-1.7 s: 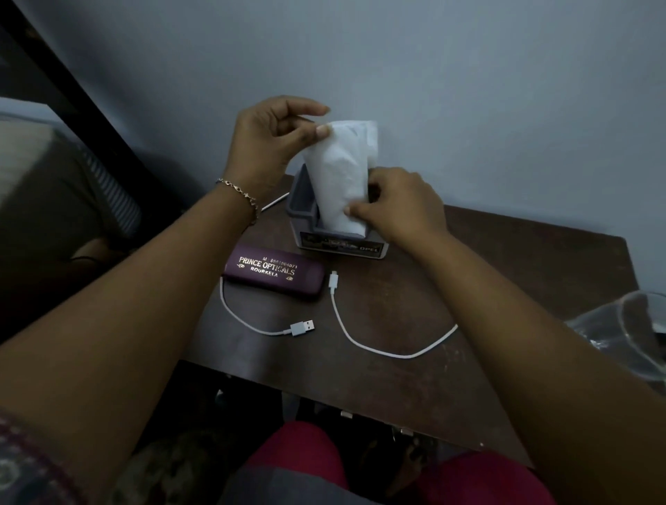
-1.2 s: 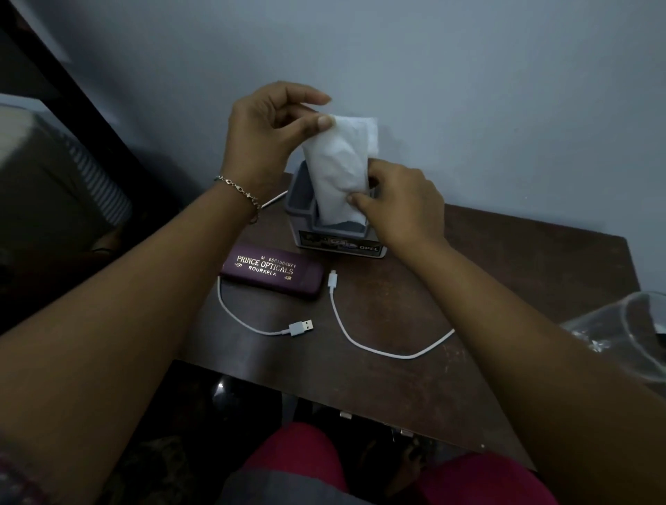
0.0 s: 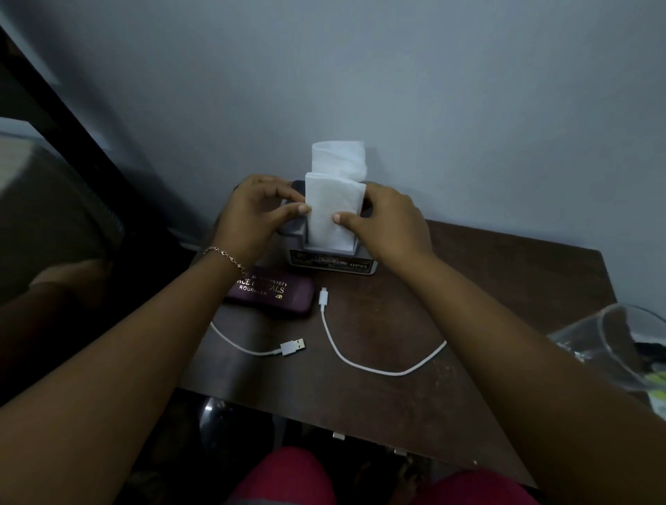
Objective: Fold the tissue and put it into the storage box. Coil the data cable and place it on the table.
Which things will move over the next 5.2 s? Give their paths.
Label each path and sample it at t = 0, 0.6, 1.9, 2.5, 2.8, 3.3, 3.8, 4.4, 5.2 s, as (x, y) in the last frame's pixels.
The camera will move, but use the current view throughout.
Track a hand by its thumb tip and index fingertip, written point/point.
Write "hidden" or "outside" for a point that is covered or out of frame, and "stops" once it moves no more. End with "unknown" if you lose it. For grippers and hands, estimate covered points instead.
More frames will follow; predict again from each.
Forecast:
white USB cable: (370, 370) (370, 370) (370, 370) (442, 257) (459, 256) (409, 211) (446, 35) (324, 64) (427, 199)
left hand: (307, 209)/(305, 194) (298, 133)/(312, 136) (194, 281)/(195, 264) (199, 309)/(175, 309) (198, 307)/(185, 320) (153, 201)/(150, 212) (147, 72)/(152, 88) (248, 261)/(248, 271) (300, 332)/(294, 267)
right hand: (334, 211)/(345, 198) (318, 191)/(351, 136) (372, 310)/(378, 283) (374, 343)/(374, 348) (429, 357)/(421, 356) (507, 245)/(502, 243) unknown

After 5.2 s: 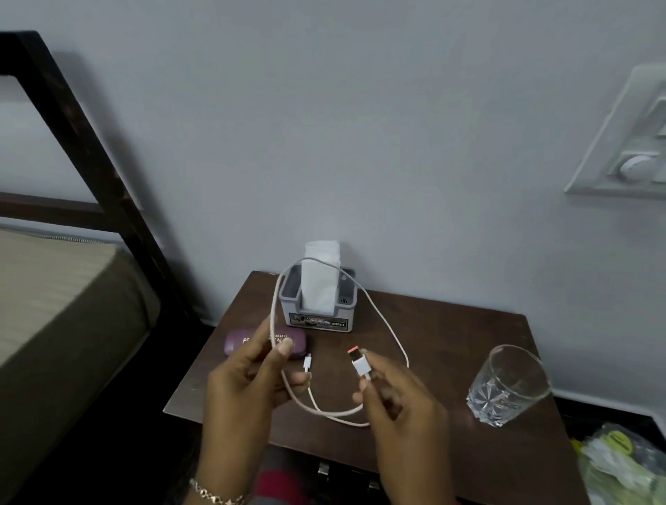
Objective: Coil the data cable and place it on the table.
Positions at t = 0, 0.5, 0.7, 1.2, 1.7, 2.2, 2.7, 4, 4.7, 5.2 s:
white USB cable: (349, 279) (360, 298) (360, 286) (381, 287) (469, 305) (448, 352) (446, 360) (401, 331) (411, 326) (423, 338)
left hand: (288, 344)/(287, 312) (353, 329)/(359, 303) (338, 304)/(342, 295) (344, 302)/(360, 309) (427, 310)/(444, 308) (437, 318)/(432, 302) (437, 346)/(420, 298) (355, 284)/(361, 279) (358, 301)/(368, 280) (365, 303)/(392, 301)
right hand: (362, 384)/(352, 355) (362, 338)/(355, 285) (360, 321)/(345, 277) (405, 243)/(400, 235) (513, 287)/(502, 283) (483, 334)/(477, 329) (487, 340)/(475, 337) (453, 381)/(433, 350) (469, 379)/(462, 341) (474, 371)/(461, 345)

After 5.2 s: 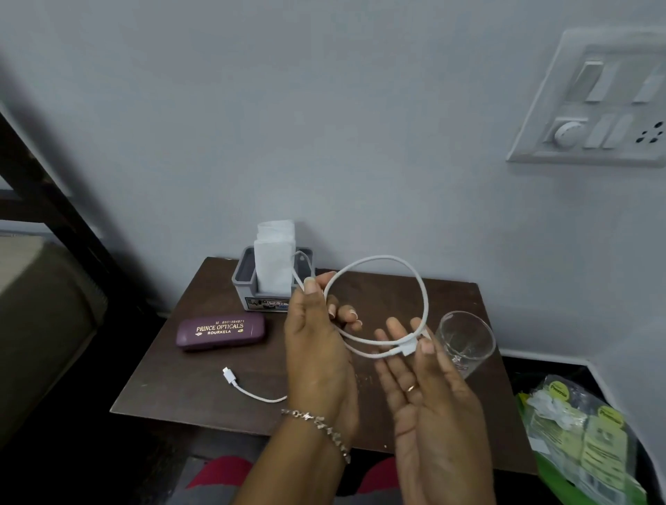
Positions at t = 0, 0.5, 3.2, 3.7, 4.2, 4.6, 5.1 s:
white USB cable: (373, 310) (374, 302) (339, 274) (365, 294) (337, 325) (338, 345) (332, 322)
left hand: (309, 278)/(336, 275) (319, 286)/(347, 283) (322, 204)/(343, 234) unknown
right hand: (417, 337)/(406, 313) (420, 326)/(418, 306) (361, 284)/(343, 275) (385, 316)/(374, 303) (365, 343)/(354, 330) (366, 338)/(348, 329) (332, 332)/(364, 248)

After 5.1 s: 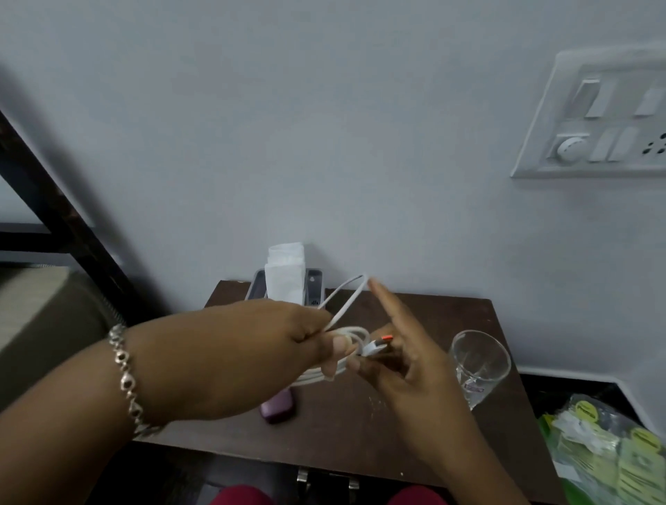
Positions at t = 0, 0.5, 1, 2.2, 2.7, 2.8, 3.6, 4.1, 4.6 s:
white USB cable: (338, 349) (329, 342) (321, 329) (367, 311) (361, 345) (359, 352) (351, 386) (357, 404) (348, 400)
left hand: (360, 333)/(340, 361) (357, 287)/(333, 321) (302, 272)/(305, 303) (325, 256)/(343, 263) (271, 336)/(297, 324) (284, 327)/(310, 312) (332, 340)/(363, 348) (327, 367)/(352, 374) (318, 365)/(338, 350)
right hand: (340, 358)/(368, 274) (337, 355)/(339, 317) (391, 342)/(387, 308) (400, 307)/(385, 302) (395, 345)/(384, 334) (394, 350)/(383, 339) (372, 361)/(357, 342) (362, 375)/(368, 351) (355, 376)/(364, 382)

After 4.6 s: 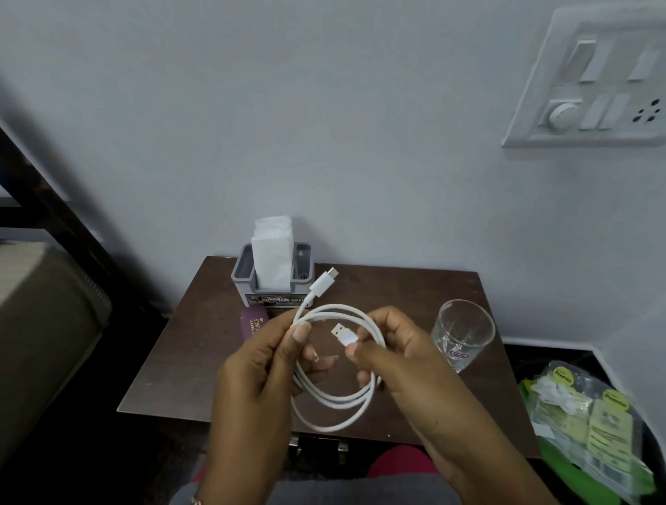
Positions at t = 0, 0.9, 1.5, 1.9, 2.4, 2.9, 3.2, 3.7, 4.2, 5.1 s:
white USB cable: (336, 362) (340, 359) (366, 360) (380, 353) (358, 373) (350, 378) (345, 382) (347, 389) (337, 391) (328, 391)
left hand: (305, 328)/(326, 314) (296, 320)/(323, 329) (326, 319)/(350, 337) (311, 331)/(334, 327) (354, 376)/(329, 367) (313, 347)/(341, 367) (323, 356)/(339, 360) (276, 336)/(286, 344) (321, 379)/(301, 369) (291, 355)/(335, 375)
right hand: (343, 340)/(352, 346) (367, 357)/(358, 341) (376, 330)/(383, 328) (400, 325)/(399, 323) (382, 332)/(382, 327) (370, 338)/(368, 338) (365, 342)/(360, 340) (362, 349)/(362, 346) (352, 350)/(350, 348) (347, 350)/(344, 350)

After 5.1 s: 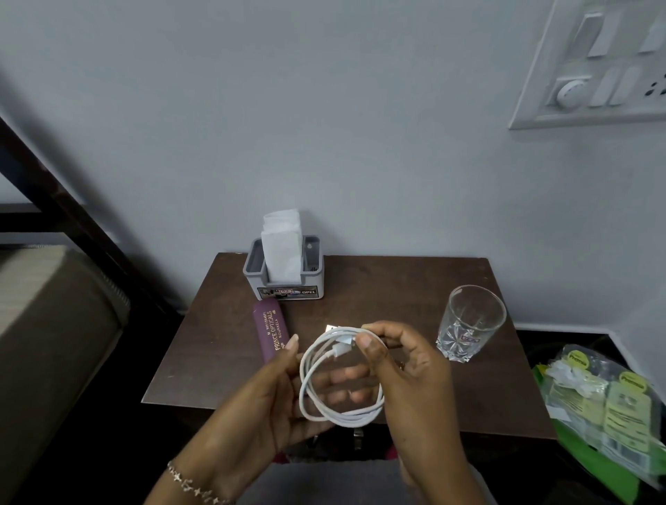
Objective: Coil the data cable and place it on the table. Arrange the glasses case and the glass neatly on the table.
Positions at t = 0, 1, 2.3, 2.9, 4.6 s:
white USB cable: (342, 376) (342, 369) (376, 289) (387, 280) (377, 277)
left hand: (305, 343)/(348, 361) (315, 370)/(329, 364) (359, 302)/(356, 292) (367, 296)/(363, 288) (363, 352)/(347, 316)
right hand: (359, 337)/(356, 336) (365, 343)/(358, 332) (394, 306)/(402, 285) (402, 303)/(420, 285) (393, 379)/(415, 355)

